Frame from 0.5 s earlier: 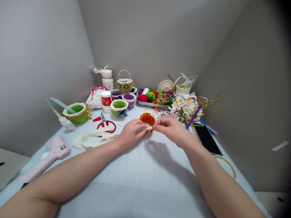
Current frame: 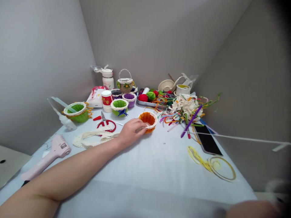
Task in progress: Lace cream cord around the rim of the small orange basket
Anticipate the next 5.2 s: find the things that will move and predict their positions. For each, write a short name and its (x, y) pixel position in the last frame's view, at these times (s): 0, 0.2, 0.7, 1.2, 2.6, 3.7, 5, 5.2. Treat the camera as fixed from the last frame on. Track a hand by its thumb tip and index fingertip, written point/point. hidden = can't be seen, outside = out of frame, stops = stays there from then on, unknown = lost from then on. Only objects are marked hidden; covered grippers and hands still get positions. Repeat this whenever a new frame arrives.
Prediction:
thin cream lacing cord: (157, 135) (160, 137) (166, 142) (148, 133) (147, 128) (150, 127) (150, 132) (150, 132)

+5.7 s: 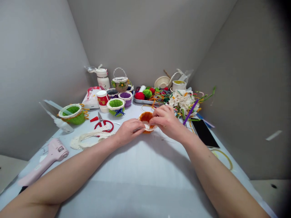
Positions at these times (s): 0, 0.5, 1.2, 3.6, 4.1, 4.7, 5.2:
small orange woven basket: (147, 122) (146, 122) (146, 123) (139, 117) (140, 118) (141, 119) (142, 120)
thin cream lacing cord: (149, 127) (147, 127) (148, 130) (138, 143) (140, 134) (142, 125) (144, 125)
left hand: (145, 129)/(146, 130) (144, 128)/(146, 130) (144, 129)/(146, 129) (138, 122)/(139, 122) (140, 123)/(141, 124) (142, 125)/(142, 125) (141, 126)/(143, 124)
right hand: (151, 121)/(148, 125) (149, 123)/(147, 127) (148, 124)/(146, 129) outside (138, 133)/(140, 137) (144, 125)/(144, 121) (147, 126)/(145, 126)

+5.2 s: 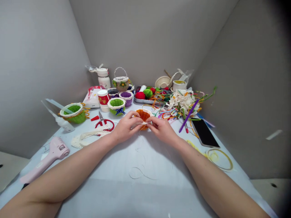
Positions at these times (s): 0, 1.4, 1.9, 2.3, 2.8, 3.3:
thin cream lacing cord: (145, 124) (144, 142) (143, 129) (144, 129) (143, 131) (145, 128)
right hand: (147, 125)/(145, 125) (156, 125)/(151, 126) (149, 124)/(147, 126) (149, 124)/(147, 126) (148, 125)/(146, 127) (145, 124)/(149, 123)

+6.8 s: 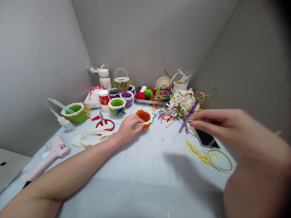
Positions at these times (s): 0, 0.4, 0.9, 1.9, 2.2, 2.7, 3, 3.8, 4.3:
thin cream lacing cord: (181, 126) (147, 125) (146, 125) (144, 125) (151, 135) (152, 131) (151, 130) (151, 135) (151, 135)
left hand: (144, 124)/(144, 125) (145, 126)/(146, 124) (141, 125)/(144, 124) (144, 126)/(144, 124) (142, 125)/(144, 125) (142, 127)/(145, 127) (143, 128)/(145, 130) stops
right hand: (184, 125)/(184, 122) (148, 127)/(145, 124) (148, 125)/(145, 125) (145, 126)/(143, 126) (163, 128)/(159, 122) (156, 120)/(151, 122) (154, 120)/(151, 125) (152, 123)/(150, 127) (151, 124)/(146, 127)

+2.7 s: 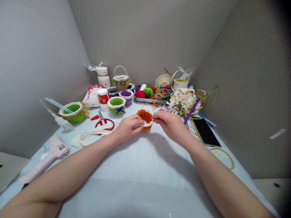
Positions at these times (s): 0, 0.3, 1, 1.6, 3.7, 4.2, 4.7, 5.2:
small orange woven basket: (145, 119) (145, 119) (146, 120) (146, 121) (140, 115) (134, 113) (137, 114) (141, 115)
thin cream lacing cord: (153, 131) (152, 130) (152, 134) (152, 135) (143, 145) (149, 142) (154, 138) (140, 133)
left hand: (142, 126)/(145, 126) (143, 127)/(145, 129) (145, 129)/(147, 130) (145, 128)/(147, 129) (138, 119)/(139, 120) (135, 116)/(136, 117) (138, 118)/(139, 119) (141, 121)/(142, 122)
right hand: (157, 119)/(152, 122) (155, 119)/(152, 124) (153, 122)/(151, 126) (152, 123)/(146, 126) (143, 136)/(143, 139) unknown

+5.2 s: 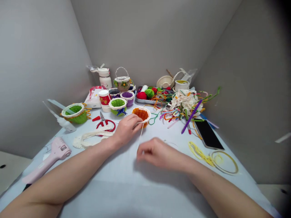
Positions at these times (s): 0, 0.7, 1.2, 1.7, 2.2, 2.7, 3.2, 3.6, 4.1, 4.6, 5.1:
small orange woven basket: (141, 117) (142, 119) (144, 120) (145, 121) (146, 122) (145, 122) stops
thin cream lacing cord: (141, 134) (145, 127) (147, 128) (147, 126) (146, 127) (146, 127) (146, 127) (147, 133) (147, 131) stops
left hand: (142, 122)/(143, 123) (143, 124)/(144, 124) (144, 125)/(145, 126) (146, 128)/(148, 123) (143, 126)/(147, 127) (145, 127)/(147, 127) (145, 128)/(146, 125) (144, 126)/(147, 125) (143, 125)/(146, 125) stops
right hand: (141, 161)/(141, 166) (144, 130)/(144, 130) (147, 132)/(148, 135) (149, 128)/(146, 126) (150, 127)/(147, 127) (148, 128)/(146, 127) (148, 127)/(145, 127) (154, 128)/(152, 122) (155, 125)/(152, 128) (152, 126)/(149, 128) (151, 126)/(149, 128)

